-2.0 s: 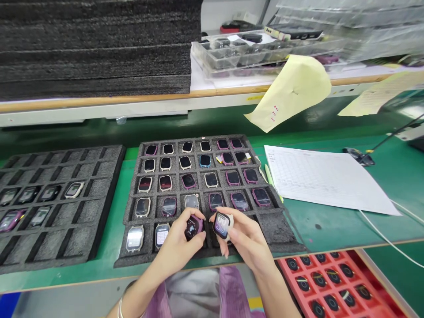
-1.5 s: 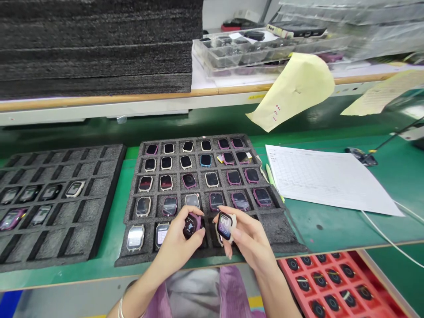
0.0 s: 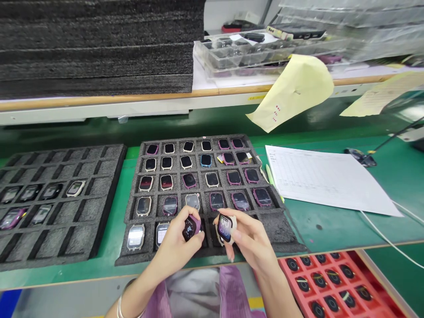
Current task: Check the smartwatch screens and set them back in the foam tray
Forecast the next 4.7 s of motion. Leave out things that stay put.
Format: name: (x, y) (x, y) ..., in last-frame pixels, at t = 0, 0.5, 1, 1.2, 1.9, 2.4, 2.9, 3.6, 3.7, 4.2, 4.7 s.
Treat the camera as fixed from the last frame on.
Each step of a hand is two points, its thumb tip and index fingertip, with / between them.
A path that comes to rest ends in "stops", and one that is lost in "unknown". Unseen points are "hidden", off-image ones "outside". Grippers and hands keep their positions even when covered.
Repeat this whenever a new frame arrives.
left hand: (198, 232)/(199, 223) (204, 227)/(200, 209) (191, 222)/(198, 202) (192, 224)/(198, 204) (200, 234)/(198, 223) (201, 237)/(199, 226) (200, 238)/(200, 228) (198, 240)/(199, 229) (199, 239)/(199, 228) (198, 239)/(199, 227) (197, 235)/(196, 225)
right hand: (231, 231)/(221, 211) (231, 223)/(219, 202) (229, 219)/(218, 196) (229, 220)/(220, 195) (225, 231)/(218, 208) (231, 234)/(221, 209) (230, 235)/(221, 211) (228, 233)/(217, 210) (228, 233)/(217, 208) (226, 233)/(216, 210) (229, 232)/(218, 209)

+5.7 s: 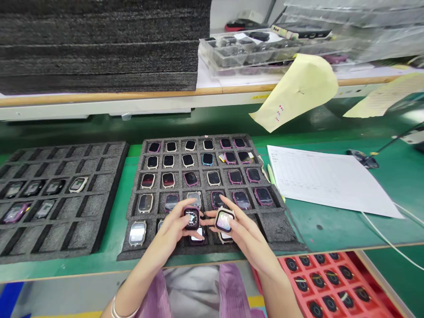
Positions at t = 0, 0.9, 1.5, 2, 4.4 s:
purple smartwatch: (191, 218) (194, 224) (206, 227) (223, 231) hidden
cream smartwatch: (225, 220) (230, 223) (272, 235) (282, 229) hidden
cream smartwatch: (145, 202) (145, 202) (145, 202) (145, 202) (161, 202)
left hand: (191, 213)/(197, 199) (194, 226)/(200, 202) (214, 227)/(218, 210) (234, 252)/(232, 213) (158, 188)/(170, 180)
right hand: (229, 216)/(220, 195) (231, 217)/(224, 195) (265, 241)/(261, 208) (275, 233)/(271, 212) unknown

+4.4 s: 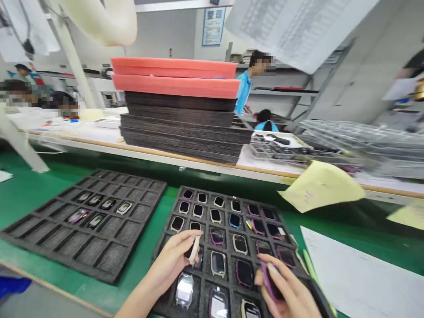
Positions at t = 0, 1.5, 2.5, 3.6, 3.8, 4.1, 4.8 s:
cream smartwatch: (195, 250) (206, 271) (204, 271) (202, 264) (200, 271) (204, 260) (210, 272)
purple smartwatch: hidden (243, 277) (243, 278) (247, 277) (249, 283) (244, 276) (244, 288)
left hand: (197, 235)/(202, 232) (216, 279)/(221, 255) (216, 279)/(219, 258) (213, 271)/(215, 252) (213, 274)/(216, 256) (217, 267)/(212, 247) (210, 271)/(216, 254)

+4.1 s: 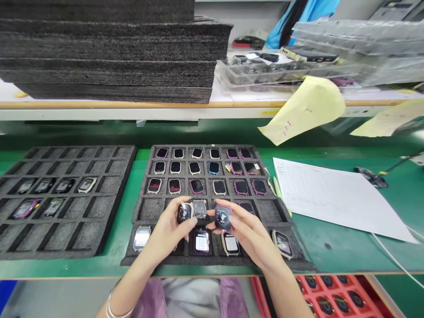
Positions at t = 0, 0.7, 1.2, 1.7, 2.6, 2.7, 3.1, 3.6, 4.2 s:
cream smartwatch: (184, 213) (191, 221) (190, 221) (189, 224) (163, 215) (163, 213) (150, 204) (146, 208) (146, 209)
purple smartwatch: (223, 217) (225, 226) (225, 226) (251, 227) (273, 209) stops
purple smartwatch: (246, 208) (246, 208) (246, 208) (246, 208) (246, 208) (246, 208) (244, 207) (243, 210) (262, 212)
left hand: (196, 217)/(192, 198) (190, 221)/(196, 204) (190, 223)/(195, 205) (195, 222)/(196, 210) (169, 210)/(171, 200) (166, 208)/(171, 199) (155, 212)/(157, 190) (157, 202)/(156, 191) (181, 208)/(182, 205)
right hand: (228, 215)/(217, 200) (226, 220)/(218, 201) (229, 222)/(217, 202) (252, 236)/(244, 202) (277, 209)/(273, 198) (278, 208)/(274, 200) (240, 208)/(238, 203) (240, 208)/(243, 210) (259, 210)/(256, 205)

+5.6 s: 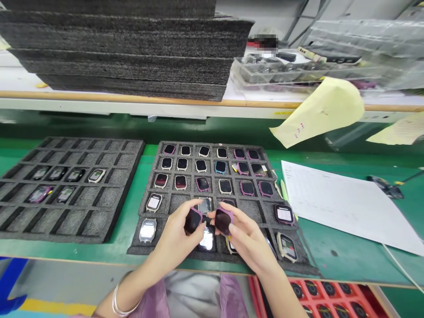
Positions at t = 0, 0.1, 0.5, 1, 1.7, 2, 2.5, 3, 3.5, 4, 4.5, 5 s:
purple smartwatch: (193, 220) (193, 220) (192, 222) (193, 223) (184, 216) (186, 217) (186, 218) (185, 220) (191, 215) (194, 220) (195, 224) (194, 226)
purple smartwatch: (224, 220) (224, 222) (228, 224) (229, 226) (246, 225) (244, 225) (241, 224) (242, 226) (232, 221) (228, 224) (227, 223) (231, 226)
left hand: (201, 223)/(203, 202) (201, 223)/(203, 203) (202, 226)/(204, 208) (201, 228)/(206, 213) (195, 220)/(195, 205) (196, 221)/(197, 206) (196, 220)/(197, 207) (196, 222)/(196, 209) (202, 221)/(197, 195) (194, 217)/(202, 202) (196, 223)/(204, 207) (197, 217)/(205, 211)
right hand: (229, 222)/(219, 202) (229, 227)/(220, 207) (235, 225)/(223, 206) (235, 229)/(223, 209) (254, 225)/(242, 206) (253, 226)/(241, 207) (248, 228)/(237, 206) (251, 229)/(239, 209) (239, 216)/(226, 198) (221, 233)/(222, 204) (231, 225)/(224, 203) (238, 233)/(230, 201)

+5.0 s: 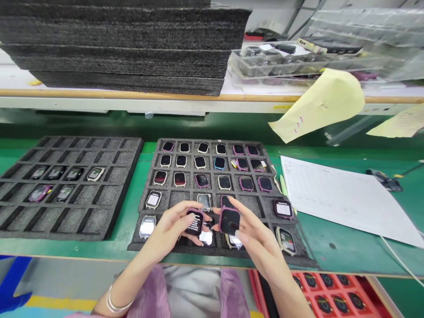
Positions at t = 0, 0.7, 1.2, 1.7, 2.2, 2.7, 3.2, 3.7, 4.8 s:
purple smartwatch: (193, 222) (193, 219) (181, 199) (176, 201) stops
purple smartwatch: (230, 221) (241, 222) (252, 211) (254, 192) (250, 181) (235, 189) (235, 191) (236, 193) (239, 197)
silver smartwatch: (204, 201) (204, 201) (204, 201) (209, 200) (211, 201) (200, 183) (203, 196) (205, 197) (206, 199)
left hand: (196, 213)/(204, 207) (198, 214)/(202, 200) (182, 205)/(190, 188) (207, 200)/(205, 201) (214, 200)/(213, 198) (214, 183)/(209, 171) (211, 201)/(213, 192) (213, 202)/(215, 195) (211, 203)/(215, 198)
right hand: (237, 228)/(229, 197) (241, 235)/(238, 199) (252, 220)/(249, 190) (264, 193)/(252, 174) (257, 187)/(246, 164) (242, 188)/(231, 179) (243, 190)/(227, 179) (242, 194)/(228, 181) (245, 201)/(231, 186)

